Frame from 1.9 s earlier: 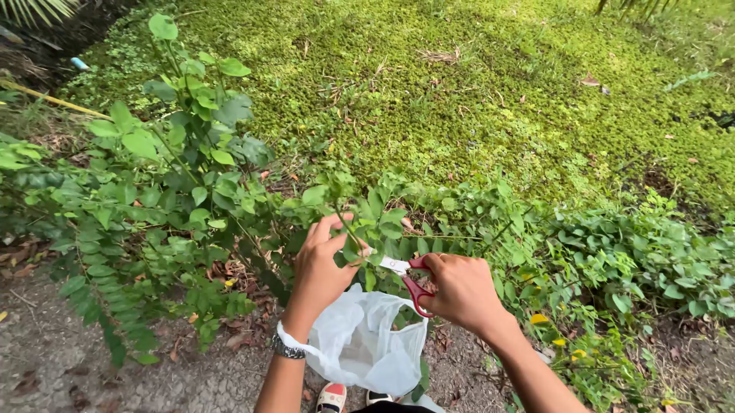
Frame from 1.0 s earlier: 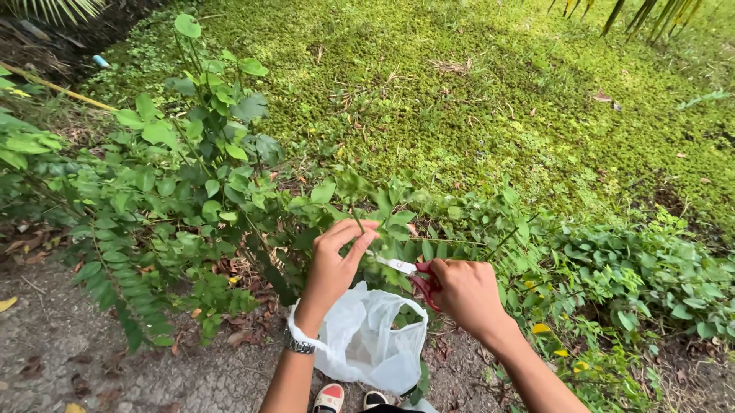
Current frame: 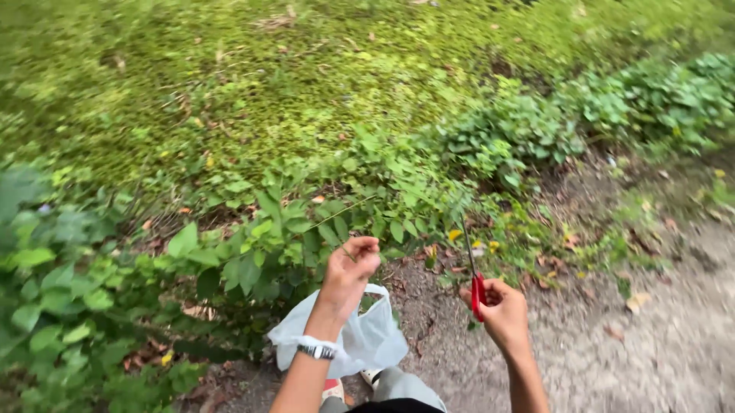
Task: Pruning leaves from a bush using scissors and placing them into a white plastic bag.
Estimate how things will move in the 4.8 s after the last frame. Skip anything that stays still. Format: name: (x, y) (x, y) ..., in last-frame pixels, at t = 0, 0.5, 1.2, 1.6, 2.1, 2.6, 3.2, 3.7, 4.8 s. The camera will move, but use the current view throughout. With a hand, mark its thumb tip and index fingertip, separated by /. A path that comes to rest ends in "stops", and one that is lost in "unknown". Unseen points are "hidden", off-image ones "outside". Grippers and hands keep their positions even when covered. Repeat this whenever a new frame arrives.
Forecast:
red-handled scissors: (474, 279) (474, 288) (432, 222) (414, 215) (398, 210) (386, 207) (383, 208) (397, 204) (502, 195)
white plastic bag: (354, 336) (351, 329) (303, 338) (297, 349) (304, 350) (302, 355) (313, 350) (317, 345) (330, 343)
bunch of green leafy sprigs: (362, 212) (378, 178) (350, 172) (312, 199) (300, 209) (311, 212) (313, 205) (320, 201) (334, 195)
left hand: (373, 261)/(374, 243) (363, 200)/(368, 182) (360, 194)/(354, 187) (334, 208)/(326, 211) (328, 218)/(325, 223) (329, 225)/(328, 229) (338, 209)/(331, 207) (340, 214)/(338, 207) (358, 203)/(348, 206)
right hand: (463, 293)/(471, 294) (470, 305)/(482, 304) (441, 229)/(452, 226) (427, 226)/(432, 211) (422, 213)/(414, 200) (407, 203)/(406, 198) (403, 205)/(406, 203) (421, 212)/(426, 197) (501, 217)/(512, 209)

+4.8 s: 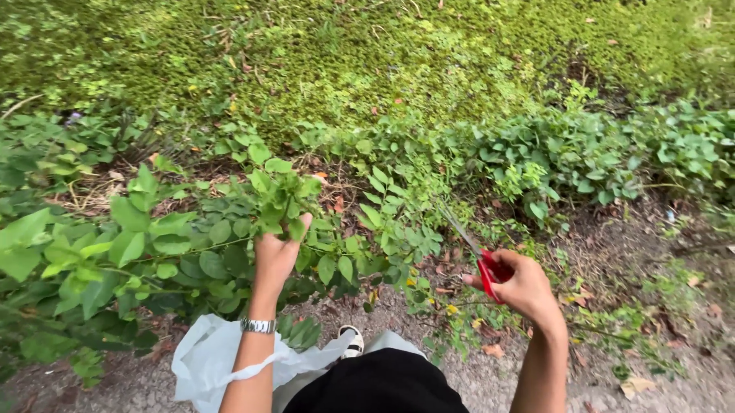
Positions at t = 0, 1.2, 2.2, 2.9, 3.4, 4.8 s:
red-handled scissors: (479, 256) (417, 256) (423, 270) (370, 302) (229, 350) (34, 314)
white plastic bag: (218, 365) (261, 357) (277, 362) (258, 412) outside outside
bunch of green leafy sprigs: (285, 203) (352, 212) (344, 233) (328, 282) (99, 412) outside
left hand: (308, 220)/(301, 217) (379, 216)/(376, 218) (371, 248)/(383, 246) (340, 309)/(340, 314) outside/(171, 379) outside
right hand: (466, 282)/(488, 274) (422, 268)/(437, 261) (416, 285)/(425, 288) (368, 316)/(366, 308) (206, 386)/(207, 374) (31, 336)/(39, 327)

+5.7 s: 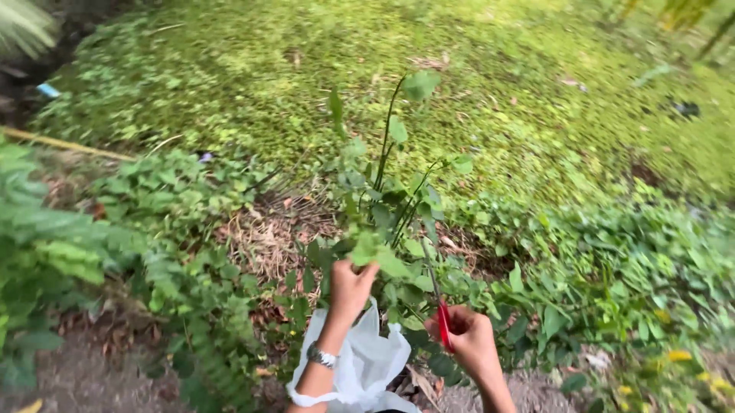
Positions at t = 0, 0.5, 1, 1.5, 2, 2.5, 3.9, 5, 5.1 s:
red-handled scissors: (441, 307) (459, 303) (466, 338) (453, 286) (388, 197) (380, 196) (442, 269) (412, 246) (417, 244)
white plastic bag: (362, 365) (316, 350) (328, 304) (317, 319) (328, 323) (325, 323) (348, 338) stops
bunch of green leafy sprigs: (367, 247) (296, 223) (388, 106) (308, 127) (281, 143) (279, 146) (405, 190) (368, 175) (366, 174)
left hand: (380, 263)/(376, 264) (323, 236)/(333, 238) (399, 132)/(396, 138) (332, 143)/(337, 147) (312, 157)/(317, 163) (311, 156)/(316, 161) (403, 218)/(392, 210) (373, 201)/(364, 199) (370, 201)/(361, 199)
right hand: (429, 326)/(434, 322) (438, 318)/(445, 317) (444, 350)/(448, 349) (435, 304)/(447, 295) (394, 205)/(420, 213) (392, 209)/(407, 212) (441, 278)/(457, 289) (408, 249)/(419, 246) (413, 249)/(417, 239)

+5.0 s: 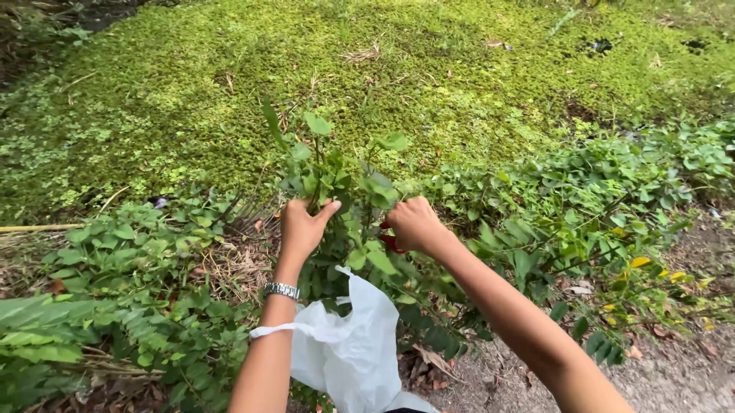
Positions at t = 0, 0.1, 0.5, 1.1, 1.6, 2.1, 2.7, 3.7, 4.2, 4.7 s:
red-handled scissors: (388, 235) (392, 232) (397, 223) (394, 228) (423, 208) (447, 233) (441, 224) (286, 215) (272, 181) (298, 164)
white plastic bag: (350, 344) (349, 344) (350, 341) (356, 342) (345, 345) (358, 340) (360, 333) (330, 350) (317, 344) (321, 347)
bunch of green leafy sprigs: (324, 178) (321, 178) (316, 178) (321, 179) (244, 182) (310, 172) (337, 166) (246, 205) (218, 165) (240, 138)
left hand: (337, 203)/(327, 204) (334, 203)/(323, 205) (332, 204)/(323, 204) (337, 204)/(330, 204) (274, 188)/(290, 205) (332, 198)/(330, 207) (352, 190)/(360, 180) (273, 198)/(298, 206) (255, 167)/(281, 172) (285, 144)/(310, 154)
right hand: (385, 240)/(395, 233) (390, 238)/(391, 228) (397, 231)/(395, 222) (396, 227)/(401, 224) (429, 212)/(445, 214) (452, 248)/(460, 233) (443, 237)/(456, 232) (338, 252)/(337, 231) unknown

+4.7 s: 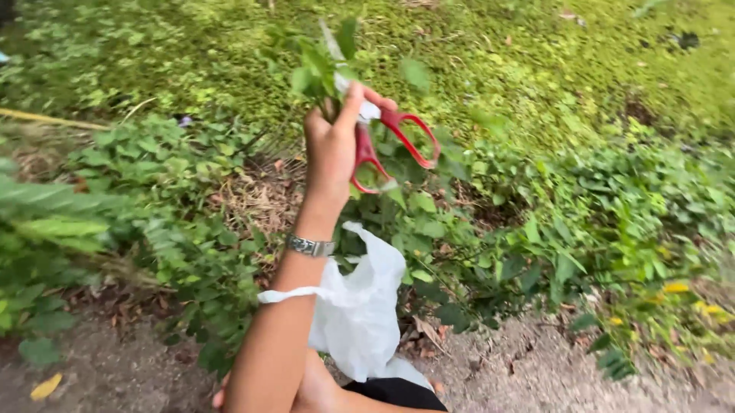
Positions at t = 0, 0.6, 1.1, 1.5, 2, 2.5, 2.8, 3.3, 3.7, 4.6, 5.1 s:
red-handled scissors: (367, 114) (378, 118) (372, 122) (356, 127) (289, 155) (166, 308) (305, 325) (446, 338) (468, 338) (438, 285) (425, 261)
white plastic bag: (358, 310) (369, 300) (376, 294) (363, 298) (324, 296) (290, 351) (313, 384) (346, 324) (376, 311) (383, 298) (386, 307)
bunch of green leafy sprigs: (312, 71) (332, 68) (329, 71) (308, 76) (235, 115) (76, 294) (240, 305) (407, 255) (421, 212) (429, 202) (423, 207)
left hand: (359, 88)/(382, 105) (371, 91)/(389, 112) (369, 95)/(385, 116) (349, 102)/(367, 121) (272, 134)/(288, 140) (141, 293)/(160, 294) (284, 309)/(298, 310) (424, 282)/(431, 278) (420, 245)/(420, 248) (416, 229)/(415, 219) (411, 226)/(408, 225)
right hand: (275, 329)/(238, 376) (283, 323)/(249, 329) (290, 392)/(267, 364) (294, 376)/(285, 360) (354, 349)/(332, 322) (353, 318)/(361, 319) (320, 337)/(327, 324) (446, 345)/(443, 338) (477, 352)/(469, 334) (432, 294)/(443, 285) (423, 269)/(436, 272)

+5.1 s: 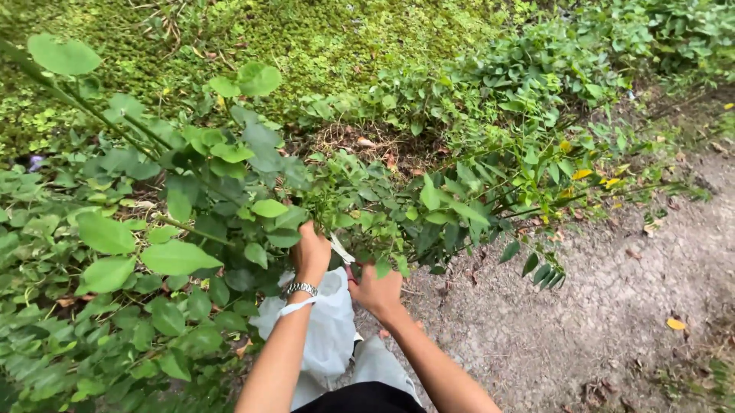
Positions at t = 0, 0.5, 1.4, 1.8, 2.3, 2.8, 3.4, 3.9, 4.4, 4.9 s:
red-handled scissors: (348, 262) (352, 259) (405, 290) (400, 285) (404, 282) (422, 267) (439, 294) (437, 252) (442, 235) (418, 264)
white plastic bag: (322, 327) (325, 322) (321, 340) (339, 347) (356, 344) (361, 328) (388, 391) (445, 321) (454, 292) (436, 301)
bunch of green leafy sprigs: (327, 204) (331, 204) (340, 180) (336, 203) (339, 204) (309, 190) outside (372, 256) (333, 231) (324, 297)
left hand: (321, 230)/(318, 229) (323, 228)/(320, 225) (346, 213)/(335, 200) (336, 243)/(335, 224) (344, 239)/(338, 227) (341, 210)/(336, 206) (326, 410)/(342, 391) (389, 265)/(396, 258) (357, 230)/(360, 243) (346, 292)/(340, 293)
right hand: (347, 272)/(362, 268) (354, 273)/(366, 274) (401, 310)/(407, 295) (399, 288)/(404, 275) (403, 280)/(406, 264) (424, 278)/(424, 268) (449, 311)/(451, 301) (449, 271)/(449, 256) (445, 237)/(442, 243) (433, 276)/(426, 262)

